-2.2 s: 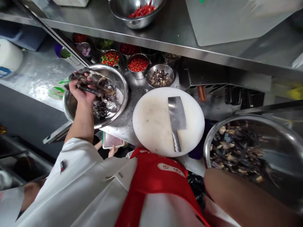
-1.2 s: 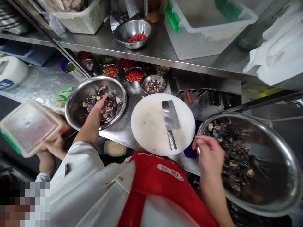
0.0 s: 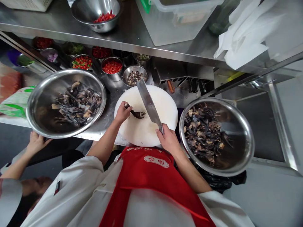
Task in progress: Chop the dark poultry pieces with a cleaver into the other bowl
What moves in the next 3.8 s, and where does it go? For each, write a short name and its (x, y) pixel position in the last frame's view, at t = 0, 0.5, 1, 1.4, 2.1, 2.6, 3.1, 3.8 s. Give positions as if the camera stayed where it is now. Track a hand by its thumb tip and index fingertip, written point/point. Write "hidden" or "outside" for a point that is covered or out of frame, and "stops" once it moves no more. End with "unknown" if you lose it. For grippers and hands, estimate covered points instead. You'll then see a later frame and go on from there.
steel cleaver: (150, 106) (144, 113) (148, 102) (143, 103) (140, 107) (142, 92) (143, 103) (150, 102)
dark chicken foot: (135, 113) (132, 112) (136, 114) (137, 116) (136, 119) (137, 116) (137, 120) (133, 112)
left hand: (132, 108)/(128, 106) (128, 107)/(124, 106) (132, 122)/(134, 120) (135, 125)/(137, 123) (131, 113)/(129, 110) (130, 112)/(128, 108) (129, 115)/(127, 110) (131, 120)/(131, 119)
right hand: (158, 130)/(157, 126) (155, 128)/(155, 128) (153, 126)/(154, 122) (148, 121)/(147, 119) (146, 126)/(146, 123) (147, 117)/(147, 114) (151, 119)/(151, 117) (155, 123)/(155, 120)

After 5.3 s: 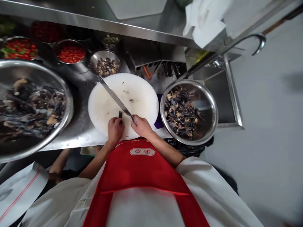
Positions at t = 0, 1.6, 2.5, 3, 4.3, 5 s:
steel cleaver: (116, 100) (139, 110) (134, 108) (123, 104) (110, 95) (124, 98)
dark chicken foot: hidden hidden (120, 120) (121, 121) (115, 121) (111, 126)
right hand: (133, 122)/(131, 119) (144, 129)/(144, 128) (141, 128)/(140, 125) (133, 124)/(132, 120) (125, 117)/(124, 113) (135, 118)/(133, 114)

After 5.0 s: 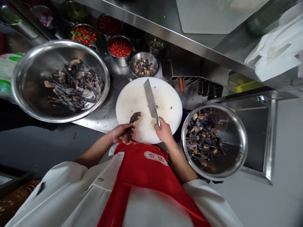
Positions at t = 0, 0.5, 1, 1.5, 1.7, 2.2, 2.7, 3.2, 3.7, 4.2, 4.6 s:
steel cleaver: (152, 102) (151, 130) (148, 123) (156, 114) (157, 110) (132, 98) (130, 107) (151, 96) (137, 108) (131, 106) (135, 109)
dark chicken foot: (132, 124) (133, 110) (132, 109) (135, 124) (133, 127) (130, 119) (129, 120) (133, 114) (138, 110) (139, 108) (142, 110)
left hand: (133, 124)/(134, 129) (130, 116)/(128, 113) (130, 114)/(128, 113) (135, 123)/(136, 125) (126, 124)/(129, 122) (118, 110)/(117, 109) (119, 111)/(117, 110) (125, 112)/(123, 107) (131, 121)/(130, 117) (133, 122)/(133, 120) (133, 119)/(133, 118)
right hand: (156, 125)/(154, 119) (162, 151)/(157, 144) (157, 146)/(154, 141) (161, 143)/(158, 136) (160, 140)/(158, 133) (141, 124)/(140, 118) (140, 126)/(138, 122) (153, 120)/(152, 119) (146, 128)/(144, 123) (142, 125)/(141, 120) (146, 127)/(145, 124)

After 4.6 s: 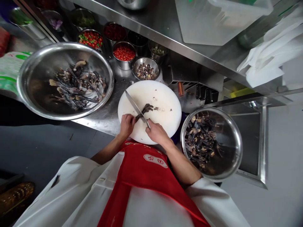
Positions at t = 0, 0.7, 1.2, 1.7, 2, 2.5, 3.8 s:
steel cleaver: (137, 109) (133, 106) (133, 103) (132, 89) (134, 100) (158, 121) (156, 120)
dark chicken foot: (144, 111) (143, 110) (141, 106) (142, 105) (145, 103) (146, 92) (146, 90)
brownish chicken shank piece: hidden hidden hidden hidden (133, 118) hidden (135, 88)
left hand: (134, 119)/(134, 119) (135, 121)/(134, 118) (135, 120)/(134, 117) (134, 118)/(132, 115) (133, 121)/(131, 117) (142, 97)/(141, 92) (89, 71)/(90, 76)
right hand: (147, 127)/(146, 124) (145, 127)/(143, 123) (141, 123)/(141, 120) (142, 118)/(141, 113) (143, 120)/(141, 118) (161, 143)/(159, 142) (159, 137)/(157, 134)

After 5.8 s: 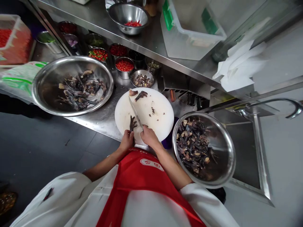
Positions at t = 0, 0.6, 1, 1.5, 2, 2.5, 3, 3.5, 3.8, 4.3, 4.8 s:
steel cleaver: (136, 114) (149, 116) (146, 108) (141, 121) (146, 120) (144, 128) (140, 124) (140, 121) (146, 121) (142, 131) (153, 122)
dark chicken foot: (132, 125) (131, 123) (130, 122) (122, 118) (132, 117) (133, 118) (130, 115) (123, 119) (129, 120) (129, 120) (131, 114)
left hand: (133, 132)/(132, 134) (122, 131)/(126, 130) (127, 126)/(120, 127) (121, 121)/(114, 123) (136, 125)/(134, 127) (137, 125)/(134, 127) (135, 123)/(132, 126) (125, 121)/(127, 127) (133, 126)/(131, 131) (132, 127)/(130, 132) (128, 124)/(130, 121)
right hand: (143, 131)/(141, 129) (156, 132)/(155, 129) (153, 126)/(153, 128) (152, 134)/(154, 136) (152, 138)/(152, 136) (152, 145)/(152, 145) (148, 142)/(148, 142) (147, 138)/(147, 137) (151, 141)/(151, 140) (150, 149)/(150, 148) (156, 141)/(155, 138)

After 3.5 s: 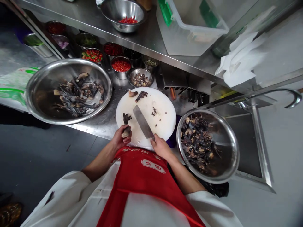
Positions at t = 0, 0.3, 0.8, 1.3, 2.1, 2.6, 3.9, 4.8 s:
steel cleaver: (143, 124) (149, 123) (146, 134) (156, 123) (150, 115) (133, 113) (136, 111) (165, 121)
dark chicken foot: (126, 124) (132, 124) (132, 124) (133, 117) (132, 117) (133, 116) (150, 123) (150, 123)
dark chicken shank piece: hidden hidden hidden hidden hidden hidden (134, 127) (125, 103)
left hand: (129, 125)/(131, 131) (136, 129)/(135, 134) (135, 129)/(133, 135) (132, 127)/(133, 124) (129, 124)/(128, 125) (132, 132)/(132, 127) (135, 129)/(135, 125) (127, 108)/(128, 106)
right hand: (152, 140)/(152, 139) (156, 144)/(156, 142) (156, 151)/(156, 150) (161, 143)/(160, 139) (154, 140)/(153, 132) (140, 131)/(140, 127) (145, 131)/(144, 129) (161, 140)/(161, 144)

